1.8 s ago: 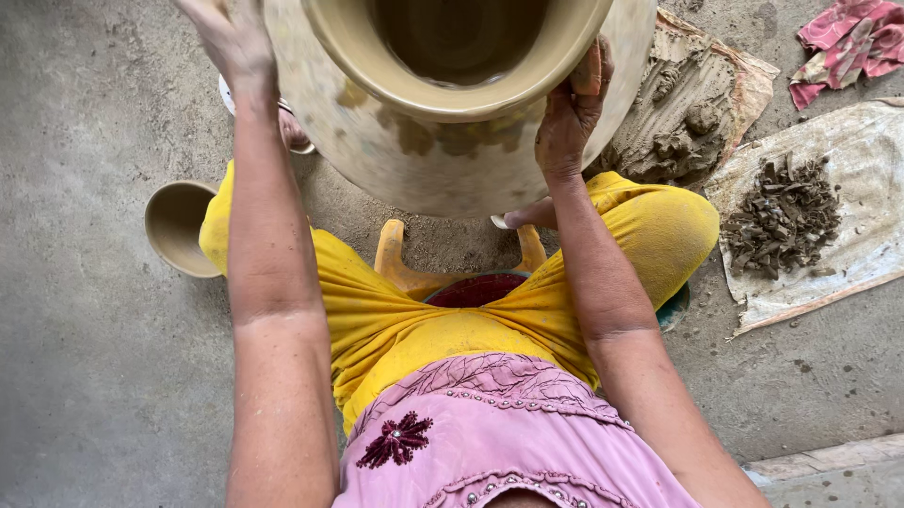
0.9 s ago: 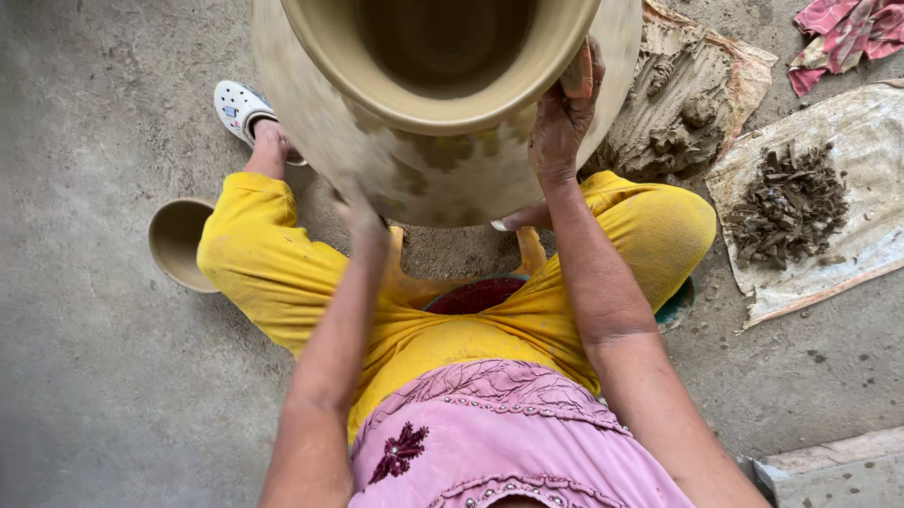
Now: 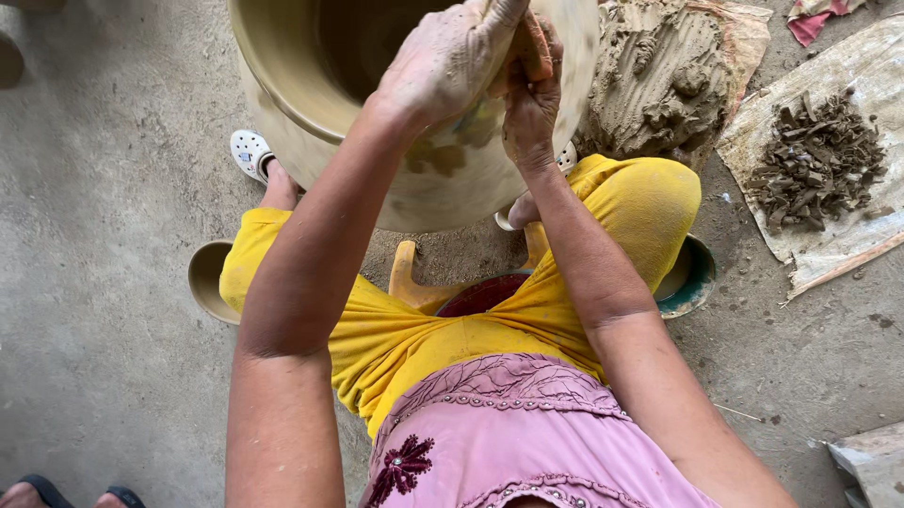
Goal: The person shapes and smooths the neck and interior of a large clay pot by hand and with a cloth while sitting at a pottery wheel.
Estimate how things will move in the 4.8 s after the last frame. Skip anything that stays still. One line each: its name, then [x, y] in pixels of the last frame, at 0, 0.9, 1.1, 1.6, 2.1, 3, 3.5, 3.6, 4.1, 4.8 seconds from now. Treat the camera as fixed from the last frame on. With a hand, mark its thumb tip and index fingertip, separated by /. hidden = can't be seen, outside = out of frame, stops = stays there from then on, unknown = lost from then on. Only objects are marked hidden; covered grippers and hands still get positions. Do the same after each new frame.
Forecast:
large clay pot: [379, 49] [388, 43] [388, 48] [390, 54] [397, 55] [403, 43] [403, 47] stops
round pottery wheel: [431, 181] [443, 182] [448, 185] [447, 186] [449, 186] [440, 181] stops
flat wooden shaping rib: [535, 48] [542, 35] [539, 32] [544, 26] [553, 30] [548, 69] [549, 67] [548, 68] [548, 67] [539, 69]
left hand: [524, 9]/[511, 39] [568, 48]/[508, 54] [564, 62]/[525, 39] [561, 49]/[507, 46] [561, 52]/[518, 36] [524, 64]/[515, 66] [525, 51]/[491, 85] [526, 50]/[491, 86] [522, 54]/[487, 90] [503, 57]/[477, 103]
right hand: [509, 68]/[527, 32] [506, 74]/[531, 34] [504, 70]/[532, 23] [507, 85]/[524, 55] [518, 82]/[529, 65] [516, 76]/[531, 50] [519, 78]/[530, 51] [517, 78]/[528, 51] [517, 77]/[532, 49] [510, 79]/[534, 43]

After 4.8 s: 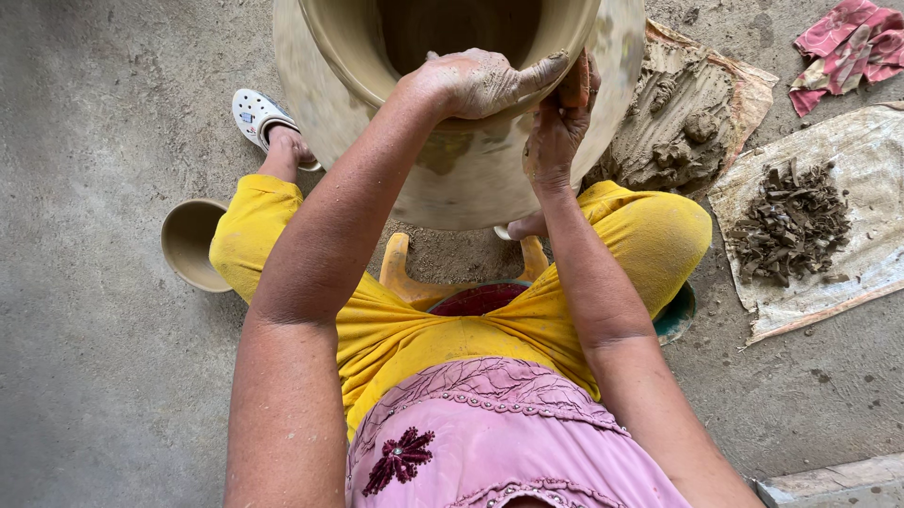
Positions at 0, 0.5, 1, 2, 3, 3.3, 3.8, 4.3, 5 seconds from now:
large clay pot: [449, 37] [447, 39] [451, 44] [450, 37] [483, 25] [472, 23] [462, 11] stops
round pottery wheel: [459, 178] [459, 181] [454, 180] [455, 177] [442, 183] [402, 184] [383, 167] [339, 128] [326, 132]
flat wooden shaping rib: [575, 83] [574, 83] [577, 84] [571, 83] [673, 317] hidden hidden hidden hidden
small clay-soaked cloth: hidden hidden hidden hidden hidden hidden [460, 115] [449, 115] [432, 108]
left hand: [560, 66]/[510, 104] [544, 64]/[491, 107] [309, 3]/[296, 5] [336, 166]/[339, 178] [489, 281]/[490, 270] [443, 260]/[447, 244] [296, 78]/[283, 72] [408, 197]/[392, 199] [493, 270]/[493, 254]
right hand: [544, 87]/[575, 57] [542, 89]/[574, 59] [542, 86]/[573, 54] [540, 87]/[575, 54] [688, 314]/[700, 306] [755, 277]/[754, 284] [479, 124]/[460, 120] [475, 127]/[471, 135] [459, 125]/[448, 131]

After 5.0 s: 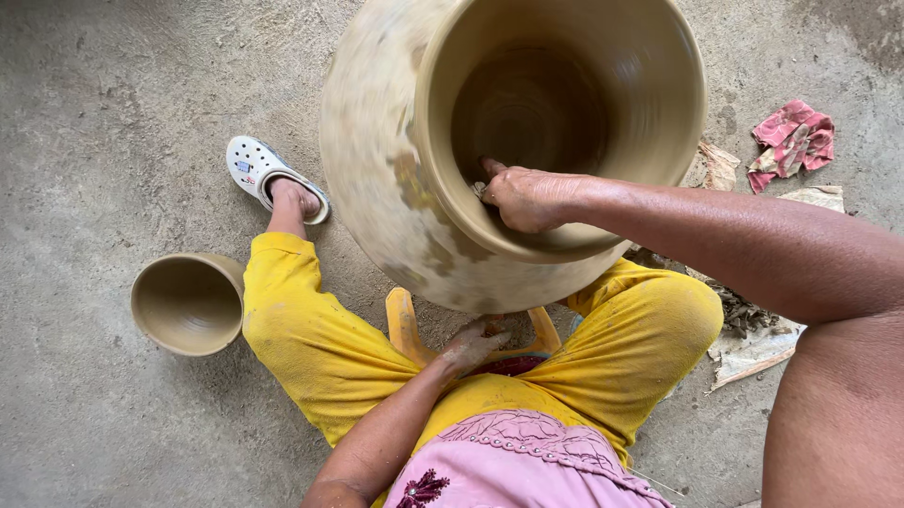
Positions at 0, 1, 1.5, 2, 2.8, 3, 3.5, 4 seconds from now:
large clay pot: [557, 120] [547, 122] [545, 122] [551, 120] [558, 197] stops
round pottery wheel: [403, 219] [398, 224] [395, 226] [397, 227] [505, 271] [505, 271] [505, 271] [485, 254]
small clay-soaked cloth: [482, 189] [470, 183] [466, 180] [458, 148] [888, 298] [811, 327] hidden hidden
left hand: [510, 336]/[500, 315] [509, 336]/[499, 320] [509, 336]/[499, 324] [511, 337]/[500, 323] [492, 337]/[478, 310] [496, 340]/[483, 310] [470, 337]/[467, 305] [376, 207]/[303, 190]
right hand: [513, 211]/[492, 210] [503, 207]/[463, 205] [500, 205]/[464, 202] [469, 181]/[438, 171] outside [829, 310]/[833, 309] [834, 347]/[825, 330] [710, 291]/[721, 283]

